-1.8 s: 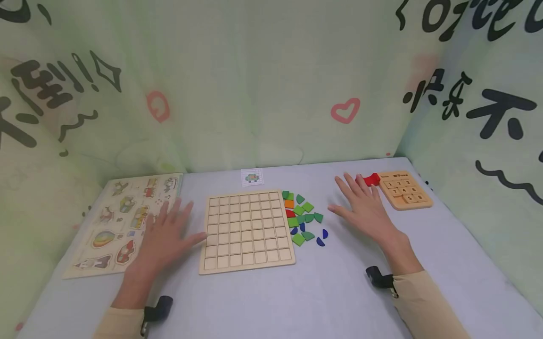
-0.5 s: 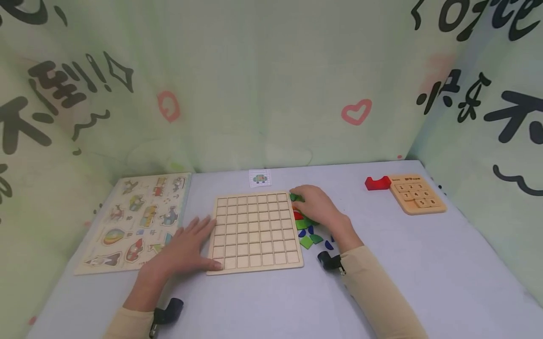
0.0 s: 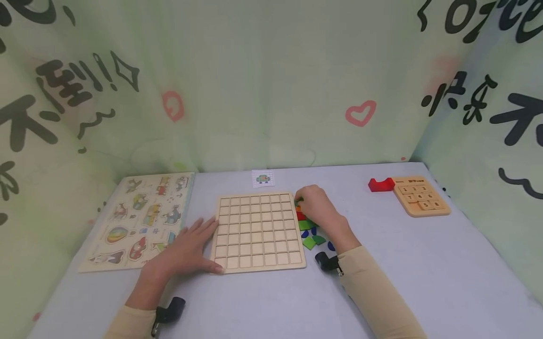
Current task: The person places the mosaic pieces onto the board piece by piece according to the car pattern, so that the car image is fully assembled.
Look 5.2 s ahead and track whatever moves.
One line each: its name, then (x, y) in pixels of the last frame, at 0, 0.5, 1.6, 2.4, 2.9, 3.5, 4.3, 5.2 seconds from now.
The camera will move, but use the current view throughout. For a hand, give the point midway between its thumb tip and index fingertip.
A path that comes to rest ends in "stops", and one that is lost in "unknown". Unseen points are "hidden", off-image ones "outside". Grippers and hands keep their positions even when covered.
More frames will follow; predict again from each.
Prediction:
dark green quarter-circle tile: (298, 201) (297, 201) (248, 214) (244, 219) stops
light green square tile: (302, 201) (302, 201) (302, 201) (302, 201) (302, 201) (301, 201) (303, 202) (274, 206)
right hand: (304, 200) (302, 199) (257, 209) (255, 218) (268, 213) (302, 201) (311, 201) (282, 202)

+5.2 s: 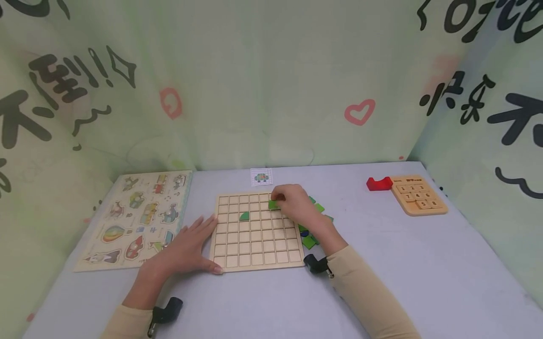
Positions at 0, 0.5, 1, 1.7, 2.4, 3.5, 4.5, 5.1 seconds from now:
light green square tile: (273, 205) (256, 213) stops
dark green quarter-circle tile: (310, 201) (310, 201) (310, 201) (310, 201) hidden (311, 196) (274, 207) (264, 215)
right hand: (281, 201) (266, 208) (264, 211) (274, 213) (309, 198) (317, 194) (282, 204) (272, 211)

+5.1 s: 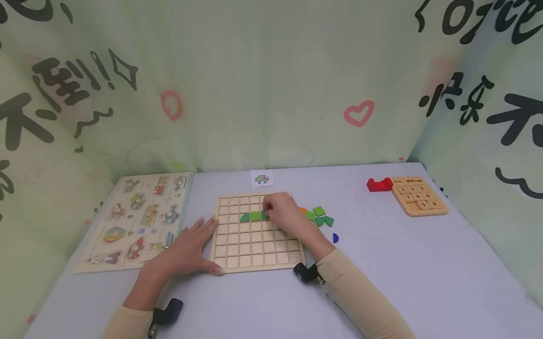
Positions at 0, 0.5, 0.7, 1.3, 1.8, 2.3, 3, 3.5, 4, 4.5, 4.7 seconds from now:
dark green quarter-circle tile: (311, 225) (311, 225) (311, 225) (311, 225) (311, 225) (311, 224) (309, 217) (291, 216) (268, 220) (243, 225) (238, 224)
right hand: (273, 212) (277, 217) (280, 218) (296, 210) (318, 216) (317, 224) (313, 217) (299, 214) (273, 215) (252, 222) (247, 220)

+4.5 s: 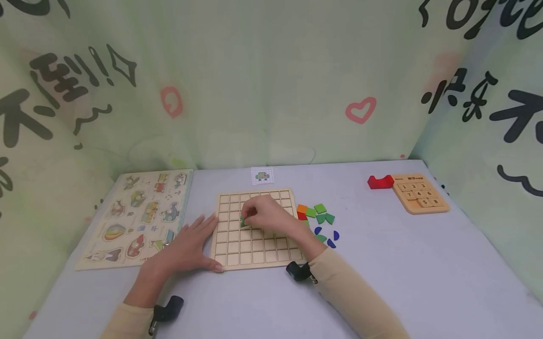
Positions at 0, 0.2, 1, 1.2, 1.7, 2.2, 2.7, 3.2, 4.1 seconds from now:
light green square tile: (304, 225) (304, 225) (304, 225) (304, 225) (303, 224) (302, 223) (302, 221) (302, 223) (271, 220)
right hand: (252, 220) (247, 218) (246, 224) (251, 221) (276, 212) (307, 220) (309, 221) (311, 222) (277, 217)

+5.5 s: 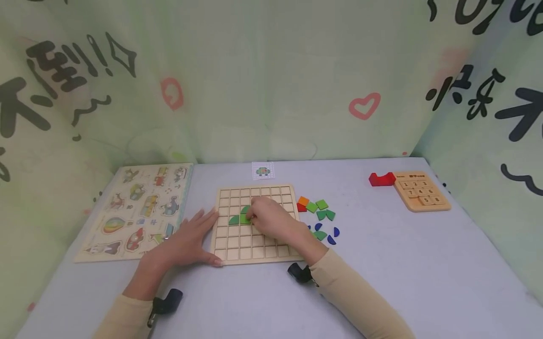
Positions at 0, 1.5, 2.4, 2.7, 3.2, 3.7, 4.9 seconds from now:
orange square tile: (303, 202) (301, 200) (280, 201) (268, 209) (256, 218) stops
right hand: (257, 218) (311, 197) (288, 199) (276, 206) (265, 213) (270, 215) (304, 204)

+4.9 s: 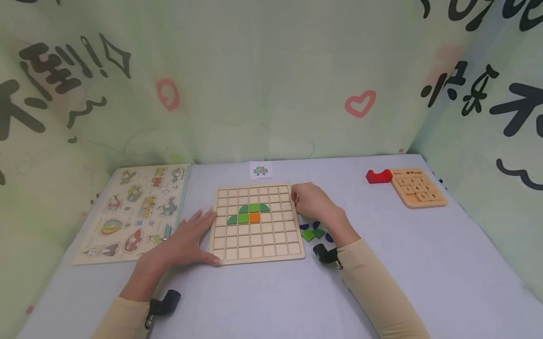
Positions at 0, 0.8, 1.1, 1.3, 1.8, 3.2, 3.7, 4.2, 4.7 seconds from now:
red quarter-circle tile: hidden (294, 202) (275, 208) (268, 212) (265, 219) stops
right hand: (302, 202) (301, 199) (282, 206) (276, 208) (271, 214) (315, 204) (314, 205) (315, 203) (323, 214)

